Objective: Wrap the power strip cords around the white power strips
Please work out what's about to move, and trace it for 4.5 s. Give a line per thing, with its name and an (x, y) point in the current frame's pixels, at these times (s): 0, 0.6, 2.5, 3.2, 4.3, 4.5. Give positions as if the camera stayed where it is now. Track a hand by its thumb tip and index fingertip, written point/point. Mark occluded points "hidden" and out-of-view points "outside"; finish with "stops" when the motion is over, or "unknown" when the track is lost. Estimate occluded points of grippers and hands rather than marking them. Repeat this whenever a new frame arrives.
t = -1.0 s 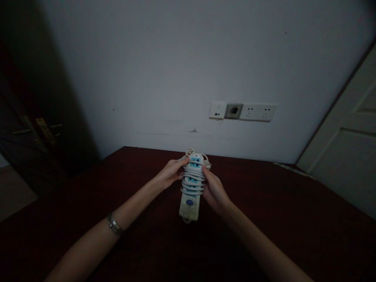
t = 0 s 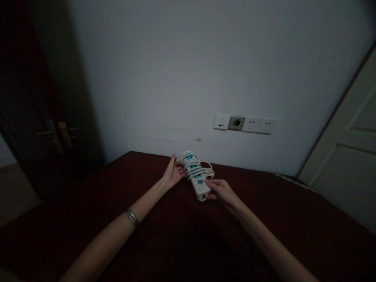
white and blue power strip with wrapped cord: (196, 175) (266, 179) (291, 194) stops
white power strip with cream cord: (206, 172) (206, 172) (206, 172) (206, 172) (205, 164) (208, 160)
left hand: (176, 155)/(185, 161) (166, 166)/(169, 166) (170, 173)/(172, 170) (177, 170)/(177, 168) (191, 167)/(191, 160) (193, 162)/(193, 153)
right hand: (203, 181)/(201, 184) (276, 189)/(274, 190) (307, 188)/(312, 194) (217, 179)/(218, 169) (220, 173)/(219, 170) (221, 169)/(218, 169)

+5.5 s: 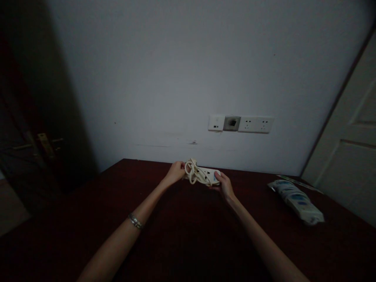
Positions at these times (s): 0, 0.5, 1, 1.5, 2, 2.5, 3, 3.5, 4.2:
white power strip with cream cord: (203, 175) (204, 178) (203, 176) (202, 178) (208, 187) (206, 196) (208, 202) (208, 198) (205, 197)
left hand: (189, 170)/(188, 170) (189, 169)/(188, 174) (194, 167)/(190, 171) (199, 172)/(194, 172) (201, 173)/(195, 174) (202, 173)/(196, 177) (204, 173)/(196, 178) (208, 175)/(198, 175) (202, 169)/(201, 169)
right hand: (213, 172)/(213, 174) (215, 175)/(214, 176) (218, 169)/(220, 167) (202, 176)/(203, 172) (209, 171)/(209, 169) (215, 172)/(212, 170) (219, 172)/(216, 172) (223, 170)/(219, 170) (220, 167)/(213, 165)

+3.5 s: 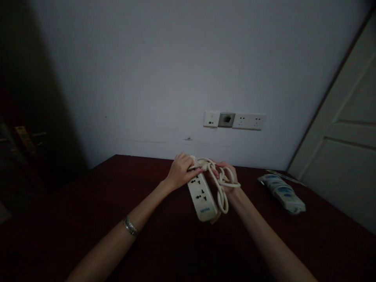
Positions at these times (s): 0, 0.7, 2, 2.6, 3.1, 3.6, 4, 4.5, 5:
white power strip with cream cord: (201, 193) (198, 192) (191, 188) (187, 193) (190, 194) (191, 190) (191, 193) (189, 194) (186, 182)
left hand: (202, 170)/(192, 171) (196, 165)/(194, 165) (190, 161)/(186, 165) (184, 151)/(186, 160) (182, 156)/(185, 164) (197, 163)/(189, 159) (200, 166)/(200, 164) (199, 165)/(200, 164) (187, 163)/(186, 151)
right hand: (216, 165)/(212, 166) (213, 163)/(207, 161) (203, 167)/(201, 170) (198, 167)/(198, 169) (199, 168)/(199, 171) (205, 166)/(205, 167) (204, 163)/(203, 168) (196, 167)/(203, 154) (209, 157)/(209, 156)

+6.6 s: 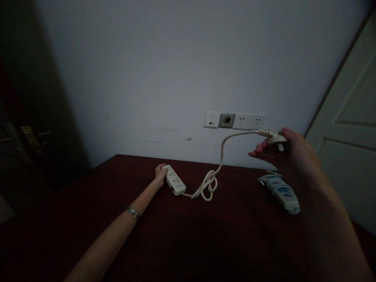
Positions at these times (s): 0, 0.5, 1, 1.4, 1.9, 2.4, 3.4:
left hand: (168, 170)/(166, 164) (169, 174)/(167, 169) (177, 167)/(175, 163) (209, 181)/(214, 176) (199, 165)/(203, 167) (198, 163)/(202, 164) (195, 171)/(197, 168)
right hand: (279, 130)/(269, 140) (280, 129)/(269, 139) (278, 128)/(267, 140) (277, 127)/(266, 141) (270, 143)/(262, 157) (249, 149)/(239, 155) (226, 176)/(222, 173)

